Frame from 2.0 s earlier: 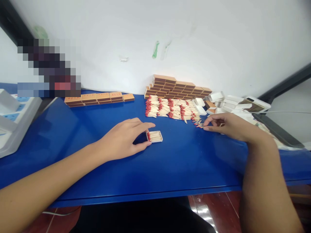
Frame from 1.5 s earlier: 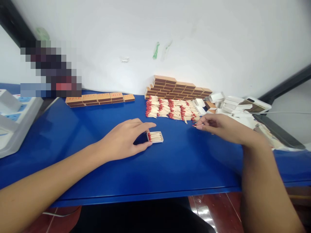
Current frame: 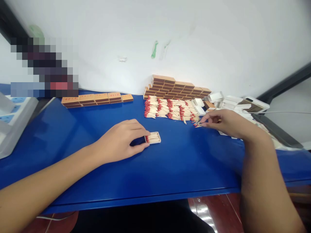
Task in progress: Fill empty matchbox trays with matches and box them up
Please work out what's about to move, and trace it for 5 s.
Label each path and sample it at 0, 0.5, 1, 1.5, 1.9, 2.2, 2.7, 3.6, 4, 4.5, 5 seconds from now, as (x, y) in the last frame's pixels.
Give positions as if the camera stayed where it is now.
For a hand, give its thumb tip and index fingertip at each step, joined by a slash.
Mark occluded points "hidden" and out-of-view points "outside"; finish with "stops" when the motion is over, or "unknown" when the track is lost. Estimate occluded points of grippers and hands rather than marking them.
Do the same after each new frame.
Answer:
red-tipped match: (199, 126) (197, 127) (196, 129) (194, 129) (194, 129) (193, 129) (192, 129) (154, 137) (154, 137) hidden hidden
left hand: (148, 142)/(152, 139) (148, 142)/(153, 136) (148, 142)/(153, 128) (148, 142)/(154, 127) (148, 143)/(154, 126) (148, 143)/(154, 126) (148, 143)/(153, 126) (149, 144)/(155, 125) (149, 143)/(155, 125) (150, 143)/(152, 142) (146, 140)/(152, 128)
right hand: (197, 123)/(201, 125) (195, 128)/(200, 129) (196, 129)/(202, 132) (197, 129)/(201, 131) (196, 130)/(201, 133) (194, 127)/(200, 132) (189, 129)/(194, 131) (157, 135)/(158, 136) (156, 135)/(157, 136) (157, 134)/(158, 135) (184, 102)/(185, 106)

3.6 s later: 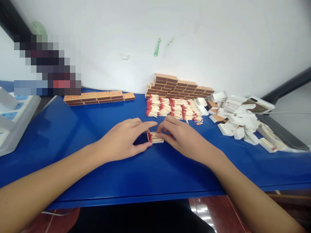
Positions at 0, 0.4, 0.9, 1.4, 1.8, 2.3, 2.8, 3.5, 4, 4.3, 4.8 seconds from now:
white matchbox tray full of matches: (155, 137) (155, 137) (156, 138) (154, 134) (153, 132) (153, 133) (150, 122) (149, 121) hidden hidden hidden
orange matchbox sleeve: hidden hidden hidden hidden hidden (223, 76) (164, 116) (162, 116) (150, 128) (141, 105) (128, 91)
left hand: (151, 143)/(157, 124) (151, 142)/(157, 125) (152, 142)/(154, 141) (148, 139)/(154, 127) (145, 137)/(152, 125) (149, 139)/(149, 131) (145, 128)/(145, 122) (147, 128)/(146, 118) (152, 140)/(152, 118) (140, 112)/(138, 98) (129, 92)/(125, 84)
right hand: (159, 134)/(160, 135) (158, 134)/(159, 135) (159, 133)/(160, 134) (187, 101)/(188, 105) (216, 85)/(215, 94) (225, 77)/(224, 83) (167, 111)/(171, 122) (167, 111)/(162, 112) (156, 126)/(143, 121) (164, 117)/(159, 112) (172, 109)/(169, 116)

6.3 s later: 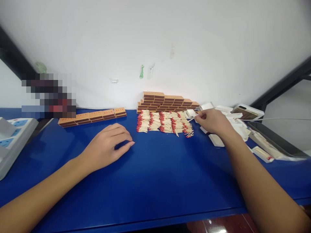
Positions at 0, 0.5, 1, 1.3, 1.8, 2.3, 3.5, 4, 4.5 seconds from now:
white matchbox tray: (193, 119) (145, 154) (146, 153) (147, 153) (149, 155) (149, 155) (148, 154) (147, 153) (146, 151)
red-tipped match: hidden hidden (190, 136) (188, 136) (155, 151) (149, 158) (148, 159) (148, 158) hidden
left hand: (132, 143)/(133, 144) (141, 162)/(143, 138) (143, 163)/(146, 148) (143, 163)/(146, 156) (142, 161)/(149, 149) (143, 159)/(151, 142) (142, 159)/(150, 142) (141, 158)/(148, 142) (141, 157)/(147, 141)
right hand: (197, 120)/(198, 123) (151, 159)/(151, 160) (192, 139)/(192, 137) (188, 139)/(193, 141) (160, 151)/(163, 152) (153, 156)/(153, 158) (155, 157)/(157, 160) (175, 127)/(180, 132) (180, 134)/(181, 137)

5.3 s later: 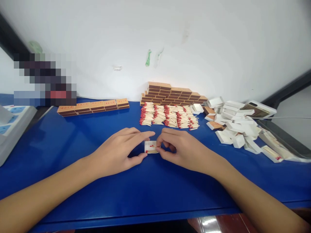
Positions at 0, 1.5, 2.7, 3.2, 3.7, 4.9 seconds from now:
red-tipped match: hidden (192, 125) (162, 137) (165, 135) (163, 137) (156, 144)
right hand: (162, 149)/(159, 150) (191, 122)/(192, 126) (165, 137)/(167, 139) (167, 135)/(170, 137) (166, 138)/(168, 139) (160, 145)/(159, 146)

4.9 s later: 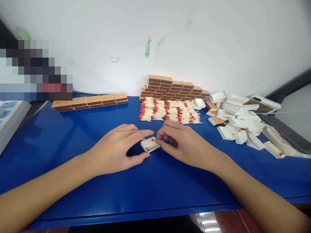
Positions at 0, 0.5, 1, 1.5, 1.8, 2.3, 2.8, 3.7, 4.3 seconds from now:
white matchbox tray: (150, 145) (151, 144) (151, 144) (152, 144) (152, 144) (151, 144) (151, 145) (148, 138) (146, 137)
left hand: (147, 150)/(153, 134) (145, 148)/(153, 132) (144, 147)/(153, 132) (144, 148)/(154, 132) (145, 149)/(154, 132) (145, 149)/(154, 131) (145, 149)/(154, 131) (142, 144)/(149, 124) (141, 143)/(148, 124)
right hand: (160, 141)/(159, 142) (160, 141)/(159, 142) (161, 141)/(159, 142) (160, 141)/(159, 142) (160, 141)/(158, 142) (154, 142)/(157, 145) (159, 142)/(158, 144) (195, 124)/(199, 125) (193, 126)/(199, 127)

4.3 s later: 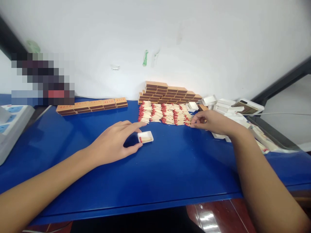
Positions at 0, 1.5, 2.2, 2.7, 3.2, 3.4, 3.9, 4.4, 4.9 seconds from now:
white matchbox tray: (145, 137) (146, 137) (146, 138) (146, 138) (149, 140) (150, 143) (150, 143) (150, 140) (149, 140)
red-tipped match: (189, 125) (188, 126) (189, 125) (189, 127) (157, 138) (151, 142) (150, 142) hidden hidden
red-tipped match: hidden hidden (189, 128) (191, 130) (191, 130) (191, 130) (191, 130) (191, 130) (181, 128)
left hand: (141, 143)/(147, 125) (141, 144)/(147, 126) (141, 144)/(147, 126) (141, 144)/(147, 125) (143, 146)/(150, 128) (145, 148)/(152, 130) (145, 148)/(153, 129) (145, 145)/(148, 125) (142, 145)/(149, 126)
right hand: (187, 127)/(193, 127) (189, 129)/(192, 130) (192, 130)/(194, 131) (192, 131)/(196, 133) (162, 139)/(165, 140) (157, 144)/(157, 143) (150, 143)/(152, 143) (186, 128)/(194, 131) (184, 131)/(187, 133)

